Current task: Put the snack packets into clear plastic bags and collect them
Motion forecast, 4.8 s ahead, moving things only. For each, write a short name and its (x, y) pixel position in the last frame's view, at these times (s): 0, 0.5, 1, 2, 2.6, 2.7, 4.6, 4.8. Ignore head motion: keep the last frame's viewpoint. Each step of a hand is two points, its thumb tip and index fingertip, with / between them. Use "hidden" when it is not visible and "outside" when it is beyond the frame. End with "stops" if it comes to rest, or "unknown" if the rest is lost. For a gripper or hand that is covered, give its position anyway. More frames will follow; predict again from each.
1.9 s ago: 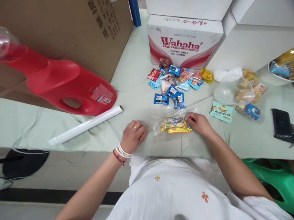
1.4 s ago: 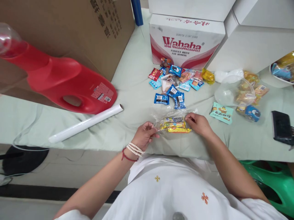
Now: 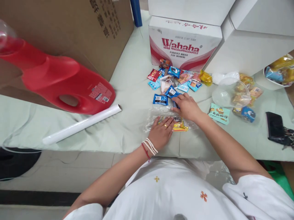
yellow snack sticks in clear plastic: (176, 125) (170, 124) (171, 125) (176, 126) (166, 121) (167, 122) (236, 83) (236, 83)
blue cookie packet in clear plastic: (246, 114) (246, 114) (246, 114) (246, 114) (246, 114) (246, 114) (244, 113) (238, 117)
left hand: (172, 130)/(177, 122) (168, 125)/(164, 117) (164, 122)/(162, 126) (175, 136)/(174, 124) (166, 132)/(170, 124) (163, 130)/(167, 122) (145, 147)/(150, 145) (145, 147)/(151, 145)
right hand: (173, 108)/(172, 101) (177, 130)/(169, 127) (177, 133)/(167, 129) (189, 127)/(190, 123) (171, 123)/(168, 125) (171, 124)/(168, 125) (255, 104)/(251, 106) (243, 113)/(242, 113)

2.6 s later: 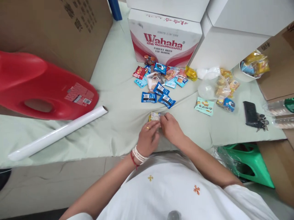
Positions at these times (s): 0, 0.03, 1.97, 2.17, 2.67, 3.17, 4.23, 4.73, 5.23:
yellow snack sticks in clear plastic: (156, 118) (156, 119) (214, 76) (214, 76) (214, 76) (214, 76) (214, 76) hidden hidden
blue cookie packet in clear plastic: (227, 104) (227, 104) (227, 103) (223, 107) (237, 102) (207, 86) (207, 83) stops
yellow snack bundle in clear plastic: (223, 90) (223, 90) (223, 90) (223, 90) (223, 90) (223, 90) (243, 81) (207, 82) (210, 79)
left hand: (157, 130)/(161, 121) (154, 127)/(158, 119) (138, 147)/(143, 144) (137, 147)/(143, 144) (138, 146)/(145, 144) stops
right hand: (161, 121)/(159, 122) (162, 121)/(159, 122) (234, 96)/(232, 97) (225, 104)/(225, 105) (237, 102)/(236, 99) (204, 87)/(203, 89) (245, 82)/(251, 79) (209, 77)/(211, 83) (210, 77)/(212, 84)

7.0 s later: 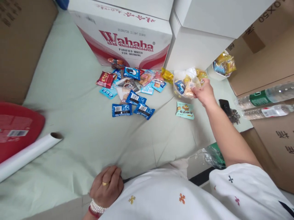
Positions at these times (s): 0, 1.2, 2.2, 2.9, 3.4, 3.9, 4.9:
yellow wrapped cake packet: (202, 75) hidden (182, 78) (182, 78) (182, 78) (179, 78) hidden
small yellow snack packet: (198, 71) (198, 71) (198, 71) (201, 80) (193, 77) (194, 74) hidden
clear plastic bowl: (186, 87) (186, 87) (186, 87) (186, 87) (186, 87) (185, 83) (218, 71)
left hand: (115, 172)/(121, 169) (112, 172)/(120, 169) (114, 172)/(120, 169) (112, 172)/(120, 168) (107, 170)/(114, 168) (131, 135)/(137, 134) (111, 140)/(116, 137)

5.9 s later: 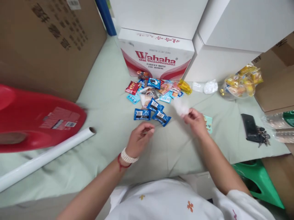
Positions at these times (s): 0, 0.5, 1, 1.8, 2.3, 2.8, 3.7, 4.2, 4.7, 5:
clear plastic bag: (181, 108) (181, 114) (157, 124) (166, 124) (162, 129) (177, 132) (173, 139) (174, 142) stops
folded whitish plastic bag: (179, 106) (150, 118) (142, 117) (141, 119) stops
left hand: (154, 129)/(154, 128) (148, 119)/(144, 116) (154, 123)/(152, 128) (166, 142)/(161, 144) (162, 134)/(159, 136) (162, 138)/(156, 138) (153, 124)/(153, 136) (168, 142)/(162, 144) (170, 144)/(165, 146) (168, 145)/(165, 148)
right hand: (182, 113)/(185, 114) (182, 120)/(183, 120) (164, 129)/(164, 129) (165, 125)/(168, 123) (169, 133)/(167, 132) (196, 133)/(196, 134) (179, 142)/(180, 146) (172, 148)/(171, 153) (174, 148)/(174, 152) (171, 149)/(171, 152)

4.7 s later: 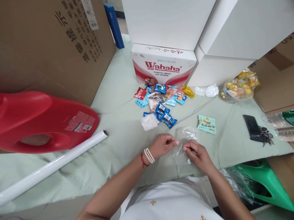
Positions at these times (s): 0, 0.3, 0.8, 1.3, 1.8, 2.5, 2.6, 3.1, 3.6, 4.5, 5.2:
clear plastic bag: (185, 142) (184, 142) (184, 143) (183, 143) (176, 156) (174, 150) (172, 148) (171, 144) (172, 149) (181, 157) (176, 154)
pair of dark blue snack packets: (166, 116) (166, 116) (166, 116) (166, 116) (166, 116) (166, 116) (166, 116) (166, 116) (166, 116) (165, 115) (164, 108)
left hand: (180, 143)/(175, 146) (177, 145)/(174, 148) (180, 147)/(176, 149) (180, 147)/(178, 150) (163, 151)/(159, 142) (168, 138)/(164, 148) (165, 138)/(160, 146) (141, 141)/(140, 147) (147, 151)/(139, 143) (163, 160)/(165, 147) (161, 149)/(162, 136)
right hand: (184, 148)/(184, 152) (181, 148)/(181, 151) (182, 148)/(182, 151) (183, 142)/(182, 145) (188, 146)/(189, 151) (186, 157)/(187, 160) (188, 153)/(188, 156) (202, 142)/(202, 146) (197, 143)/(197, 147) (170, 119)/(174, 117) (165, 112)/(166, 107)

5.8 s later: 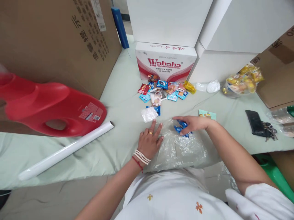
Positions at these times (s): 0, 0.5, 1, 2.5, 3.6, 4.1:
clear plastic bag: (179, 147) (179, 140) (175, 138) (177, 124) (172, 130) (181, 127)
pair of dark blue snack packets: (183, 128) (179, 123) (176, 129) (178, 130) (172, 132) (178, 128)
left hand: (162, 137)/(161, 125) (163, 138)/(164, 125) (153, 153)/(161, 137) (175, 136)/(180, 130) (163, 127)/(153, 120) (178, 135)/(183, 130)
right hand: (179, 137)/(171, 121) (180, 128)/(177, 120) (185, 151)/(180, 138) (182, 118)/(181, 121) (180, 137)/(170, 137) (183, 141)/(179, 142)

